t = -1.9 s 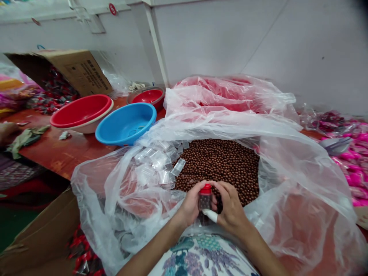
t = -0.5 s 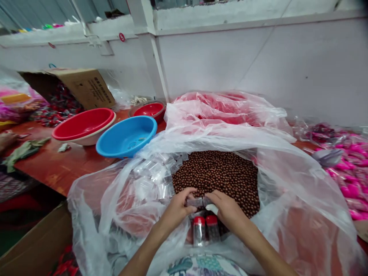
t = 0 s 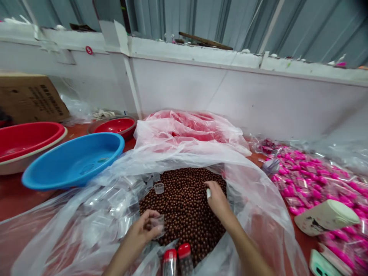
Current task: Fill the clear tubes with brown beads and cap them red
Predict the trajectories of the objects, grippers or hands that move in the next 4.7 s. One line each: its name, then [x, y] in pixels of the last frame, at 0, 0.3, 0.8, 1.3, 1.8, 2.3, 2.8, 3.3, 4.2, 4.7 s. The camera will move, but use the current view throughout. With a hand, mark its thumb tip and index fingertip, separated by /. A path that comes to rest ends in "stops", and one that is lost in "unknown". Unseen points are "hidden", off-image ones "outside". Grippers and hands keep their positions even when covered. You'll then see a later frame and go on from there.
clear plastic tube: [156, 225] [167, 210] [175, 210] [184, 204] [183, 206] [179, 211] [184, 223] [186, 225] [179, 238] [175, 229]
red cap: hidden [231, 179] [219, 177] [208, 196] [208, 210] [206, 211] [192, 210] [191, 213] [183, 221] [177, 213]
left hand: [162, 226]/[162, 218] [169, 215]/[171, 207] [176, 213]/[177, 209] [188, 211]/[187, 202] [185, 211]/[185, 200] [179, 217]/[180, 204] [188, 229]/[189, 215] [188, 232]/[188, 214] [175, 212]/[188, 210] [170, 206]/[185, 205]
right hand: [212, 194]/[203, 183] [239, 186]/[232, 173] [222, 184]/[216, 177] [214, 204]/[209, 196] [213, 213]/[209, 200] [210, 213]/[205, 202] [197, 218]/[190, 206] [189, 234]/[190, 209] [197, 219]/[196, 213] [198, 227]/[186, 218]

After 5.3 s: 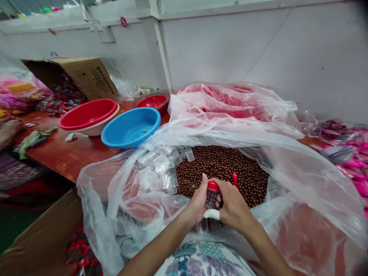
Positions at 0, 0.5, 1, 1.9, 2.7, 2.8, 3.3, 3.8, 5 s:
clear plastic tube: [211, 199] [211, 203] [214, 218] stops
red cap: [213, 186] [212, 192] [213, 207] stops
clear plastic tube: [190, 155] [190, 155] [189, 153] [216, 177] [216, 178] [214, 178] [211, 185] [213, 190] [214, 192]
red cap: [235, 179] [235, 179] [235, 179] [248, 190] [250, 208] [251, 200] [237, 187] [231, 177] [221, 182]
left hand: [206, 175]/[221, 190] [214, 185]/[223, 191] [193, 155]/[189, 150] [220, 182]/[219, 175] [219, 182]/[219, 174] [217, 183]/[217, 175] [213, 194]/[213, 181] [213, 197]/[216, 185] [215, 198]/[217, 187]
right hand: [209, 209]/[212, 180] [212, 210]/[211, 191] [230, 192]/[226, 184] [245, 193]/[247, 182] [244, 211]/[237, 201] [245, 204]/[240, 193] [237, 196]/[234, 184] [231, 183]/[228, 172] [226, 191]/[220, 179]

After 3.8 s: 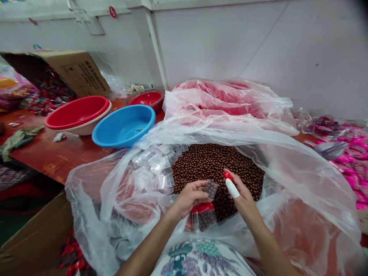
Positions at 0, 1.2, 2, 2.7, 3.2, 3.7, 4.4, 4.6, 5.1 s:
clear plastic tube: [210, 190] [210, 192] [211, 193] [208, 194] [207, 202] [205, 202] [209, 207] stops
red cap: [228, 177] [218, 183] [223, 182] [212, 185] [210, 191] [208, 191] [209, 195] stops
left hand: [210, 197]/[213, 184] [212, 198]/[214, 187] [210, 198]/[212, 187] [210, 196]/[210, 184] [203, 182]/[216, 186] [201, 183]/[211, 181] [208, 186]/[214, 184] [206, 187]/[214, 185] [202, 184]/[217, 191]
right hand: [228, 182]/[225, 171] [223, 191]/[217, 178] [227, 190]/[220, 177] [218, 201]/[213, 183] [210, 210]/[212, 189] [222, 195]/[220, 191] [209, 210]/[207, 188] [209, 213]/[206, 190] [207, 214]/[208, 187]

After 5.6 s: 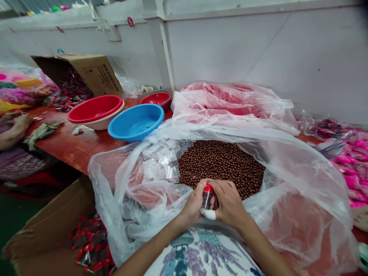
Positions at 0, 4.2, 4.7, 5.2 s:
handful of red caps: hidden hidden [226, 110] [233, 101]

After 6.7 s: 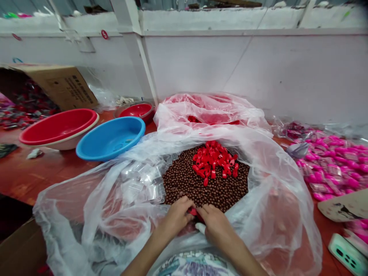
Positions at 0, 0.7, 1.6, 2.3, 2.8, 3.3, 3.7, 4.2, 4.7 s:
clear plastic tube: hidden hidden hidden [154, 191] [161, 192] [172, 193] [175, 202] [195, 188] [199, 187]
red cap: hidden hidden hidden [208, 175] [218, 179] [223, 184] [219, 186] stops
left hand: [194, 215]/[198, 213] [186, 202]/[191, 198] [186, 198]/[191, 196] [155, 192]/[155, 183] [157, 191]/[158, 184] [173, 193]/[172, 182] [177, 202]/[180, 193] [198, 191]/[200, 185] [201, 188]/[201, 180]
right hand: [203, 222]/[195, 212] [210, 172]/[213, 171] [219, 173]/[220, 164] [211, 176]/[207, 170] [220, 181]/[216, 177] [230, 188]/[229, 179] [227, 197]/[217, 185] [233, 196]/[224, 186] [235, 194]/[228, 181]

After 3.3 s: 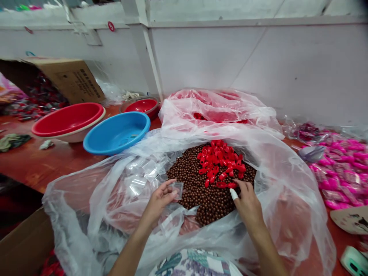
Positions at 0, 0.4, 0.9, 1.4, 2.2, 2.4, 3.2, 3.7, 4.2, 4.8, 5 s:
clear plastic tube: [175, 191] [178, 200] [199, 186] [202, 186] [193, 199] [197, 202] [196, 208] [193, 217] [195, 214] [198, 218] [199, 221]
red cap: [228, 185] [224, 186] [224, 185] [223, 186] [223, 186] [222, 185] [202, 199] [202, 206] [197, 202] [199, 206] [201, 208]
left hand: [177, 191]/[176, 180] [181, 200]/[183, 191] [202, 190]/[204, 184] [205, 187]/[205, 179] [196, 197]/[199, 191] [201, 201]/[202, 191] [201, 207]/[203, 197] [194, 199]/[198, 201] [190, 195]/[199, 191] [197, 198]/[204, 199] [197, 199]/[204, 199]
right hand: [235, 190]/[234, 180] [231, 198]/[222, 185] [238, 197]/[229, 186] [240, 196]/[233, 182] [226, 191]/[223, 180] [224, 189]/[221, 183] [208, 213]/[202, 196] [202, 217]/[206, 195] [198, 216]/[199, 197] [198, 223]/[199, 206] [201, 226]/[200, 208]

